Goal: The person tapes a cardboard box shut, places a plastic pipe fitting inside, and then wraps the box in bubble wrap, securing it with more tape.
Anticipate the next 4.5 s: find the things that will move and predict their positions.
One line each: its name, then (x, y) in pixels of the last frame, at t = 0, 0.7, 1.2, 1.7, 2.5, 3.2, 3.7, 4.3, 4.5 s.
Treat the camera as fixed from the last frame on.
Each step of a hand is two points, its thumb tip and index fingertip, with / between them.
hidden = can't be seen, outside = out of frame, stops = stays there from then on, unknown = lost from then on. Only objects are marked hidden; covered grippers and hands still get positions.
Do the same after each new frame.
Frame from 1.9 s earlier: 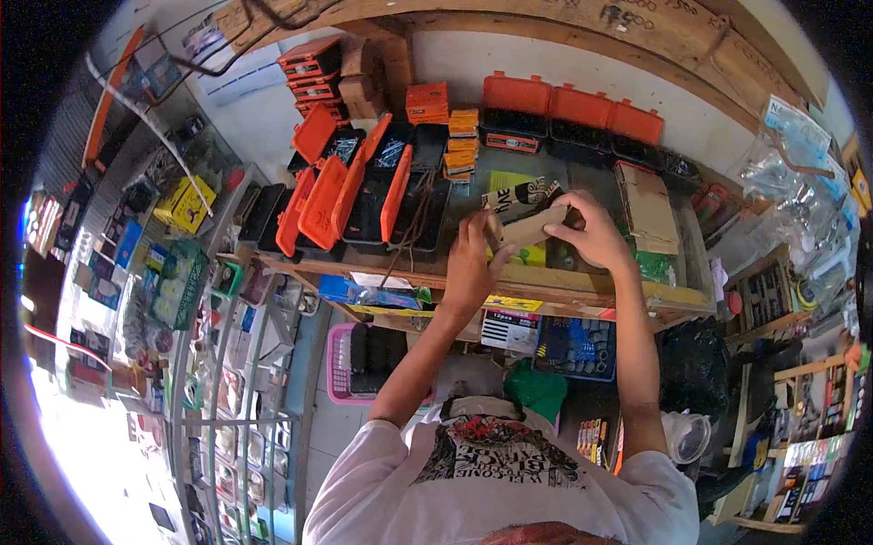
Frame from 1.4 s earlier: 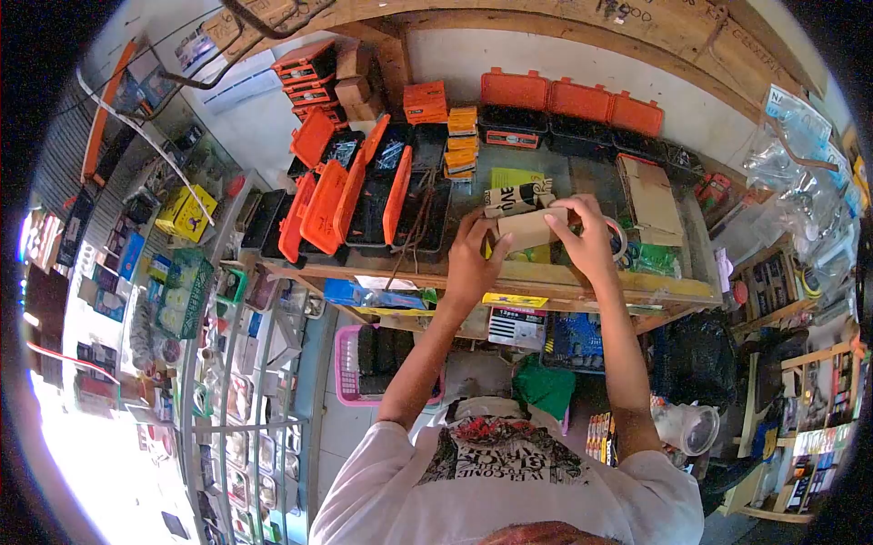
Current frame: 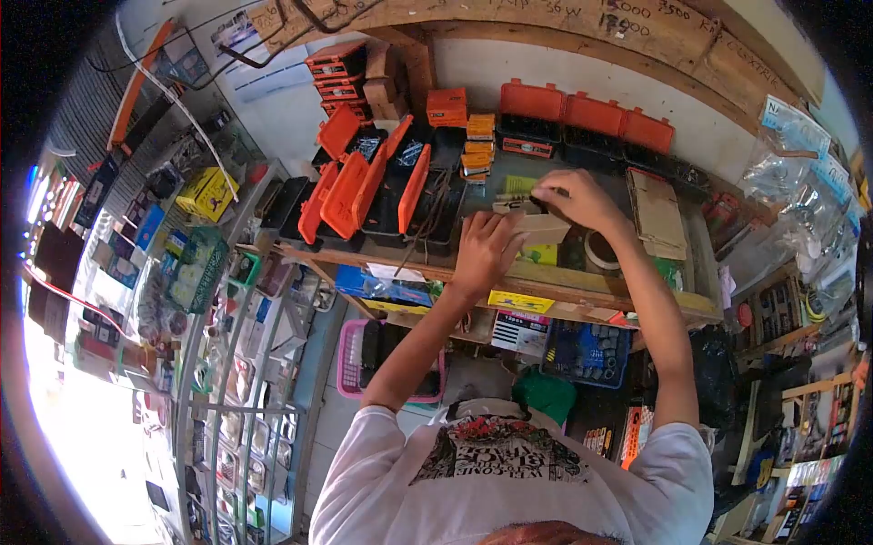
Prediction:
left hand: (519, 236)/(519, 221) (519, 200)/(510, 205) (521, 188)/(511, 185) (546, 237)/(551, 210) (535, 223)/(540, 202) (504, 205)/(492, 192) (502, 208)/(491, 193) (539, 217)/(527, 184) (553, 242)/(550, 212)
right hand: (539, 195)/(539, 189) (531, 204)/(535, 202) (558, 190)/(557, 188) (568, 227)/(568, 221) (560, 220)/(562, 216) (558, 201)/(567, 221) (557, 204)/(564, 219) (601, 262)/(609, 253) (599, 266)/(603, 256)

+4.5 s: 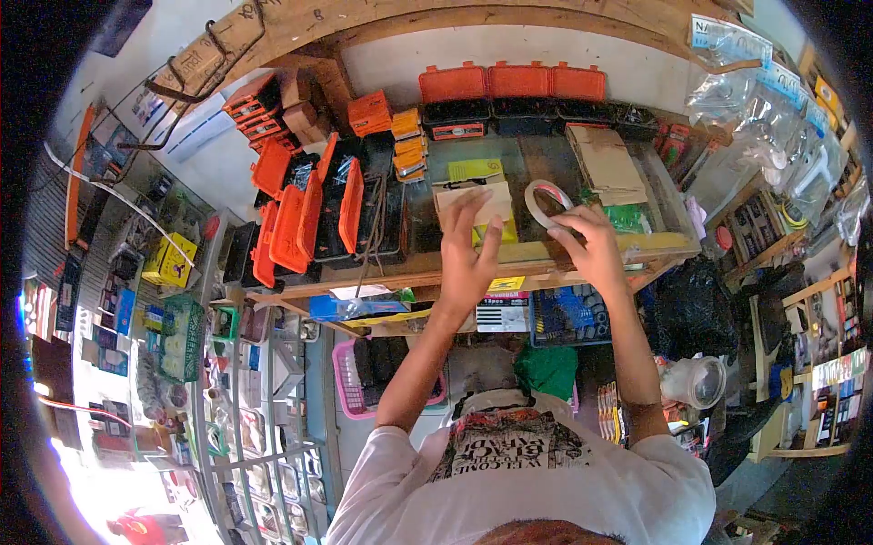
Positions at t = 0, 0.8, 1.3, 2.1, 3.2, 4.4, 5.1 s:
roll of clear tape: (548, 204) (468, 254) (433, 281) (414, 340) (462, 391) (440, 388) (443, 389)
dark-handled scissors: hidden (572, 212) (572, 212) (572, 212) (569, 211) (489, 383) (544, 251)
left hand: (498, 223)/(487, 193) (447, 262)/(424, 218) (420, 278)/(417, 237) (409, 334)/(400, 319) (468, 353)/(468, 352) (435, 355)/(448, 356) (445, 384)/(443, 342)
right hand: (555, 233)/(557, 222) (509, 300)/(528, 235) (451, 326)/(456, 302) (421, 366)/(432, 357) (589, 222)/(583, 196) (515, 392)/(502, 380) (572, 274)/(560, 253)

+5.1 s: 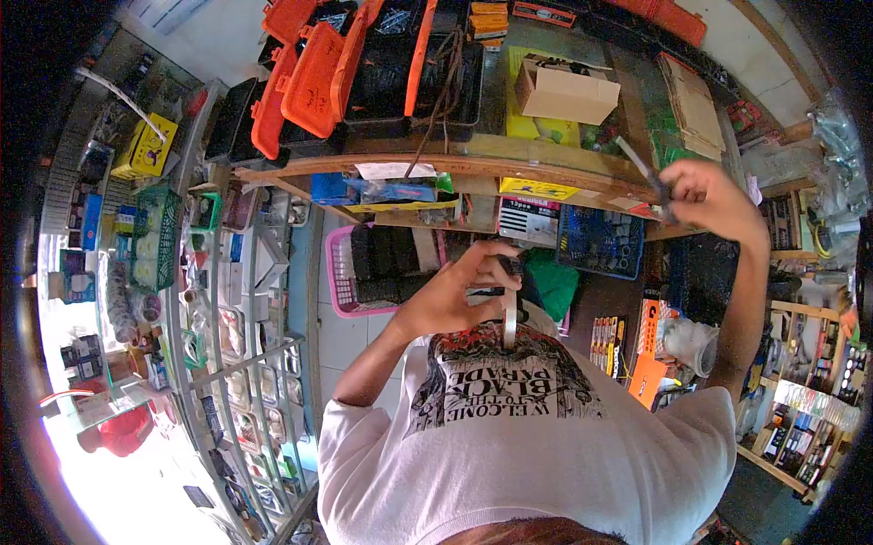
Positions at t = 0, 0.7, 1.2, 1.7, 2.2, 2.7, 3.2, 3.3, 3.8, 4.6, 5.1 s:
roll of clear tape: (509, 316) (522, 294) (550, 257) (538, 236) (543, 246) (566, 266) (568, 271) (568, 273) (566, 278) (563, 265) (558, 261)
dark-handled scissors: (649, 177) (655, 135) (664, 144) stops
left hand: (508, 308)/(513, 254) (528, 333)/(515, 252) (545, 308)/(539, 222) (518, 374)/(544, 254) (517, 396)/(561, 270) (520, 422)/(582, 279) (524, 429)/(585, 296) (522, 435)/(585, 301) (524, 453)/(577, 337) (557, 393)/(546, 437) (579, 324)/(526, 455)
right hand: (672, 214)/(662, 186) (656, 145)/(665, 136) (551, 286)/(563, 228) (549, 274)/(567, 249) (556, 280)/(577, 269) (575, 307)/(595, 302) (575, 316)/(606, 306) (576, 324)/(607, 312) (577, 325)/(614, 306) (583, 297)/(607, 297) (580, 300)/(604, 298)

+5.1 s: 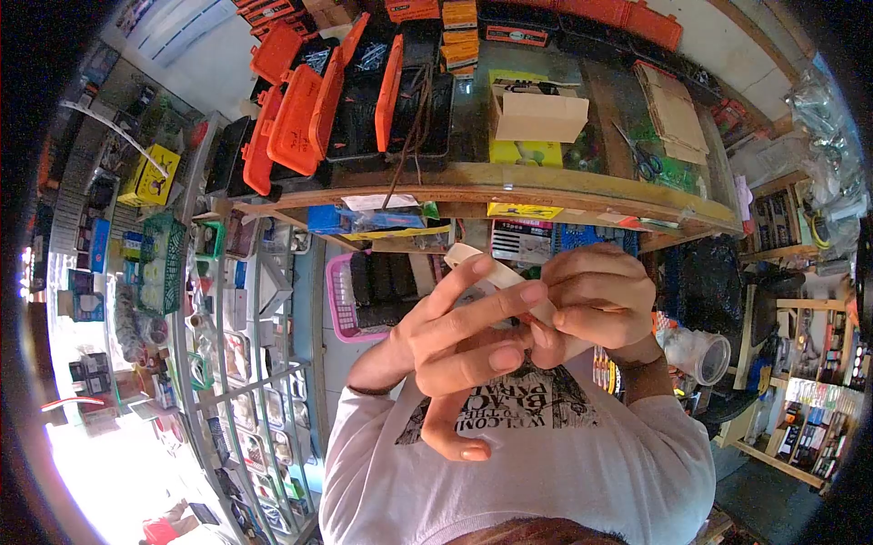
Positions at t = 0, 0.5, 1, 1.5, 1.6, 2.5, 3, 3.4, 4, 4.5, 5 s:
roll of clear tape: (502, 283) (477, 279) (479, 282) (489, 291) (497, 293) (506, 269) (553, 256) (593, 187) (606, 164) stops
left hand: (535, 342)/(462, 460) (519, 370)/(450, 457) (488, 420)/(453, 450) (501, 399)/(458, 412) (512, 380)/(458, 407) (544, 307)/(445, 284) (574, 302)/(470, 265) (542, 256)/(500, 175) (487, 209)/(500, 180) (527, 208)/(540, 175) (593, 125)/(576, 52)
right hand: (530, 319)/(550, 316) (506, 316)/(514, 312) (504, 337)/(529, 322) (525, 339)/(535, 309) (537, 340)/(542, 306) (543, 295)/(561, 279) (568, 330)/(588, 259) (608, 236)/(608, 223) (620, 198)/(618, 172) (568, 207)/(593, 146) (631, 134)/(647, 107)

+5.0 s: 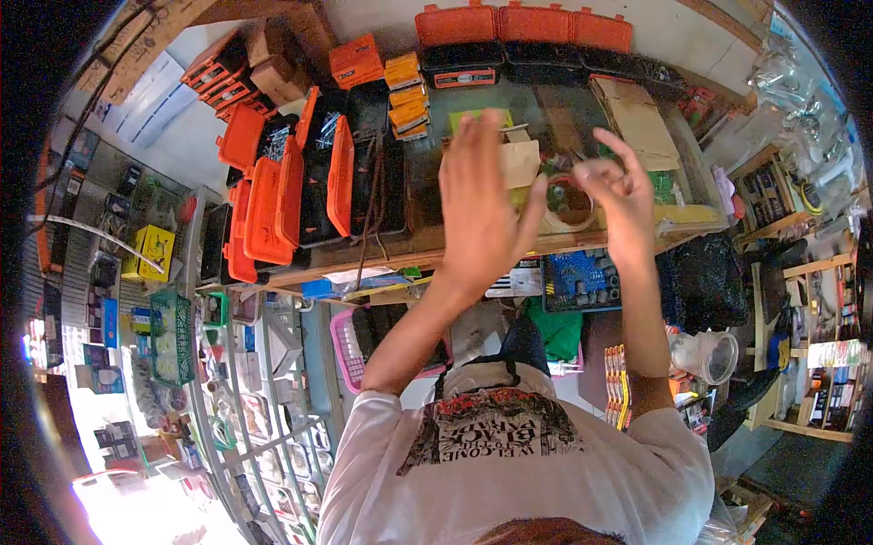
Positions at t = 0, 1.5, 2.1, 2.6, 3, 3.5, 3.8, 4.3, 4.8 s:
small cardboard box: (516, 161) (488, 156) stops
left hand: (533, 179)/(496, 111) (510, 173)/(514, 135) (512, 173)/(514, 144) (514, 170)/(514, 144) (511, 173)/(514, 144) (511, 172)/(517, 142) (514, 172)/(511, 145) (514, 172)/(503, 130) (514, 174)/(503, 128)
right hand: (580, 172)/(595, 135) (561, 151)/(547, 137) (552, 147)/(550, 142) (546, 144)/(544, 158) (534, 154)/(535, 163) (535, 161)/(540, 171) (524, 143)/(529, 152) (524, 142)/(522, 149) (515, 139)/(515, 153)

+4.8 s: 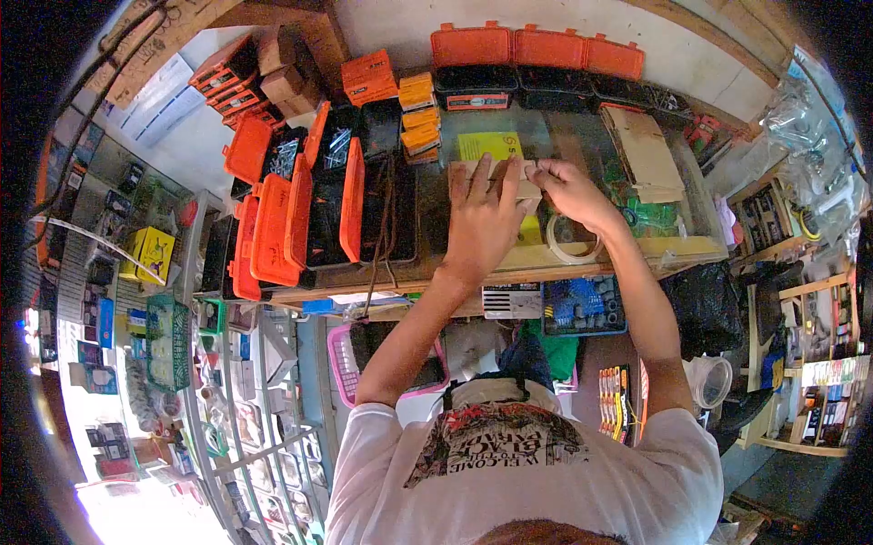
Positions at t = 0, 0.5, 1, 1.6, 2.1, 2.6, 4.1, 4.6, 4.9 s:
roll of clear tape: (574, 236) (574, 236) (576, 235) (558, 258) (541, 283) (505, 406) (485, 420) (485, 431) (485, 432)
dark-handled scissors: (625, 213) (625, 213) (625, 213) (625, 213) (625, 213) (625, 213) (586, 279) (524, 418) (518, 423)
left hand: (525, 205)/(518, 160) (525, 205)/(529, 171) (536, 198)/(535, 162) (538, 265)/(534, 249) (519, 282)/(514, 276) (491, 365)/(484, 352) (476, 387)/(477, 371) (481, 394)/(487, 379) (480, 394)/(485, 381)
right hand: (528, 170)/(526, 183) (589, 181)/(588, 202) (575, 267)/(579, 253) (560, 292)/(566, 275) (539, 311)/(545, 302) (499, 396)/(504, 403) (604, 299)/(589, 270) (568, 416)/(556, 401) (562, 419)/(551, 407)

